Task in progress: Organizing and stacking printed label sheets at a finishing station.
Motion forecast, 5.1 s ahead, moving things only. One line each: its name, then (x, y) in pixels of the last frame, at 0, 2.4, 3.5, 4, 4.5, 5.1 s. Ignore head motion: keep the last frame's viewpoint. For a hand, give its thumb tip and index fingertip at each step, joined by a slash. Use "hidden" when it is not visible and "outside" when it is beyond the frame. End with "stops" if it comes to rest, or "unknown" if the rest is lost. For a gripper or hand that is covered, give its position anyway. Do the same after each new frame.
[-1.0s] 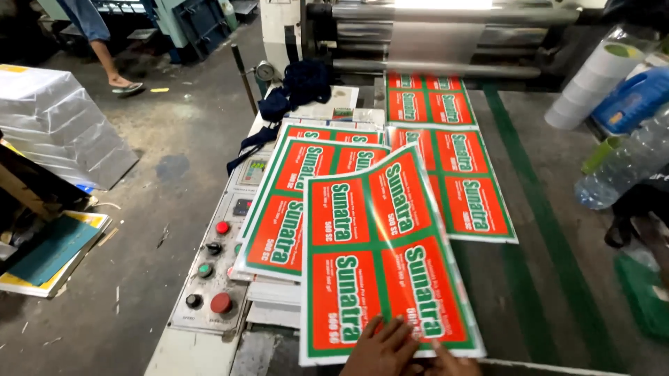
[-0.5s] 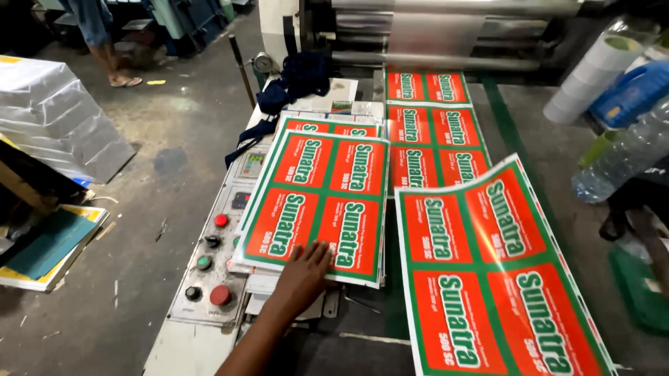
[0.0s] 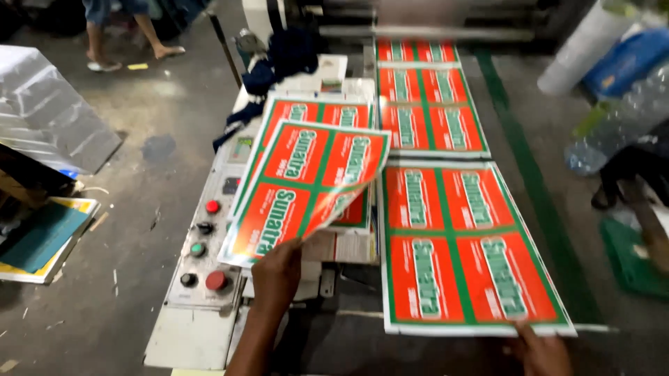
red and green label sheet: (460, 238) (420, 62) stops
red and green label sheet: (308, 188) (451, 241) (426, 162) stops
red and green label sheet: (322, 117) (295, 185) (355, 243) (420, 254) (469, 263) (453, 229)
red and green label sheet: hidden (308, 106) (308, 106) (298, 162) (300, 173) (291, 206)
left hand: (298, 252)/(298, 243) (307, 251)/(306, 241) (401, 312)/(404, 300) (336, 245)/(316, 208) (298, 227)/(303, 221) (313, 256)/(313, 246)
right hand: (521, 323)/(514, 314) (531, 345)/(532, 330) unknown

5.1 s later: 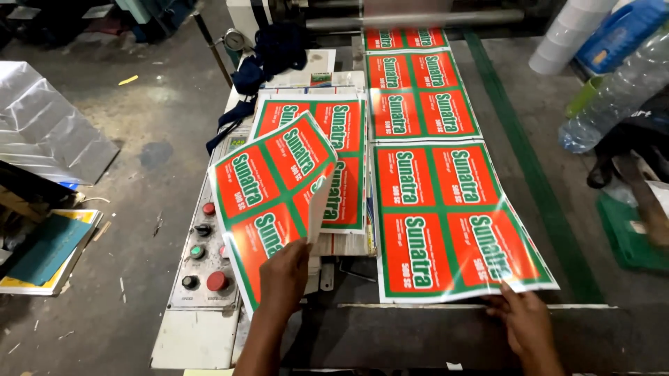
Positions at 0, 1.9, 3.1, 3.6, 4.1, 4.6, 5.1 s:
red and green label sheet: (444, 212) (396, 44) (396, 44) (396, 44) (396, 44) (396, 44) hidden
red and green label sheet: (274, 204) hidden (434, 54) stops
red and green label sheet: (334, 151) (287, 179) (331, 220) (383, 234) (429, 238) (457, 240) (454, 196)
red and green label sheet: hidden hidden (282, 142) (282, 142) (286, 168) (308, 173) (328, 195)
left hand: (307, 250)/(306, 241) (288, 238)/(287, 231) (376, 303)/(379, 287) (353, 267)/(357, 253) (306, 250)/(307, 234) (311, 258)/(310, 246) (322, 279)/(323, 263)

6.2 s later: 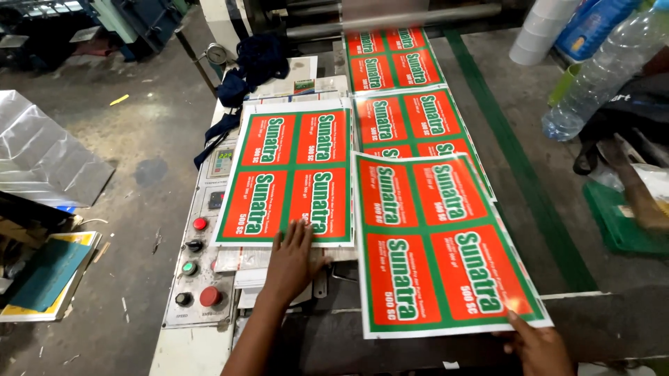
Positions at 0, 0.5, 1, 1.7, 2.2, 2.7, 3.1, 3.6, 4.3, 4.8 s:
red and green label sheet: (434, 235) (451, 252) (446, 235) (385, 26) stops
red and green label sheet: (293, 172) (293, 184) (297, 200) (316, 219) (355, 243) (440, 229) (434, 223) (435, 209) (355, 28) (355, 28)
red and green label sheet: hidden hidden (261, 155) (261, 155) (261, 155) (268, 175) (264, 171) (292, 162) (296, 164) (314, 156)
left hand: (326, 256)/(309, 225) (296, 249)/(294, 242) (306, 262)/(303, 254) (362, 306)/(363, 289) (378, 313)/(378, 300) (309, 255)/(298, 231) (293, 242)/(293, 241) (309, 256)/(309, 241) (298, 242)/(300, 239) (364, 262)/(363, 250)
right hand: (510, 316)/(509, 305) (539, 339)/(537, 329) (532, 318)/(528, 311) (471, 313)/(463, 302) (450, 306)/(449, 294) (526, 297)/(528, 277) (518, 293)/(518, 282) (511, 303)/(509, 296) (507, 265)/(500, 260) (411, 273)/(406, 265)

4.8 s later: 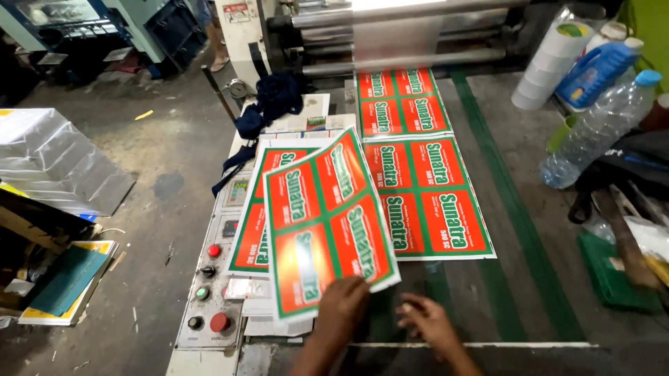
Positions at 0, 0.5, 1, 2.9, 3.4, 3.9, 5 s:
red and green label sheet: (324, 219) (346, 254) (436, 252) (352, 145) stops
red and green label sheet: (259, 198) (259, 198) (295, 207) hidden hidden (426, 256) (378, 89)
red and green label sheet: hidden hidden hidden (280, 200) (281, 203) (280, 222) (296, 260)
left hand: (366, 297)/(365, 285) (345, 292)/(345, 282) (315, 284)/(312, 266) (330, 283)/(327, 265) (301, 261)/(300, 260) (301, 280)/(299, 272) (396, 322)/(392, 305)
right hand: (411, 306)/(407, 296) (435, 309)/(432, 306) (519, 333)/(519, 329) unknown

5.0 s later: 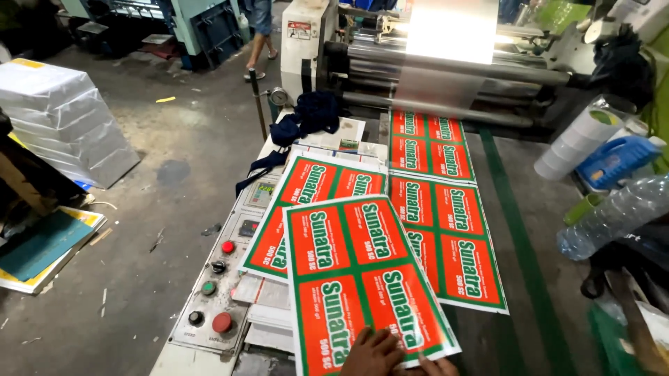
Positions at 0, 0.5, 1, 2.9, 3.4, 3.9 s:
red and green label sheet: (361, 277) (417, 299) (458, 315) (436, 190) stops
red and green label sheet: (310, 190) (322, 224) (324, 228) hidden hidden (446, 298)
red and green label sheet: hidden hidden hidden (322, 224) (320, 224) (300, 244)
left hand: (399, 366)/(398, 347) (336, 315)/(326, 277) (318, 294)/(320, 286) (338, 316)/(324, 280) (322, 291)/(323, 284) (322, 308)/(323, 299)

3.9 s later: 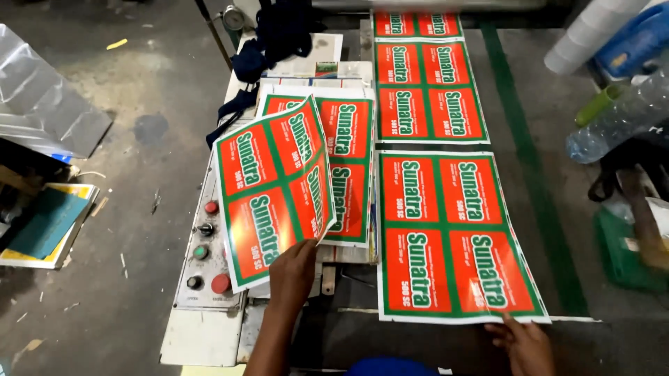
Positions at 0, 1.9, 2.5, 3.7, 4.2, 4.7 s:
red and green label sheet: (444, 228) (418, 34) stops
red and green label sheet: (276, 188) (452, 250) (453, 224) (421, 107) stops
red and green label sheet: (340, 162) (304, 172) (312, 183) (386, 217) (425, 230) (454, 239)
red and green label sheet: hidden hidden (321, 101) (321, 101) (295, 173) (302, 174)
left hand: (314, 249)/(314, 240) (308, 248)/(309, 241) (318, 257)/(318, 248) (349, 271)/(351, 254) (310, 254)/(312, 239) (314, 248)/(314, 241)
right hand: (506, 316)/(505, 308) (547, 342)/(542, 328) (512, 318)/(507, 311) (449, 296)/(443, 290) unknown

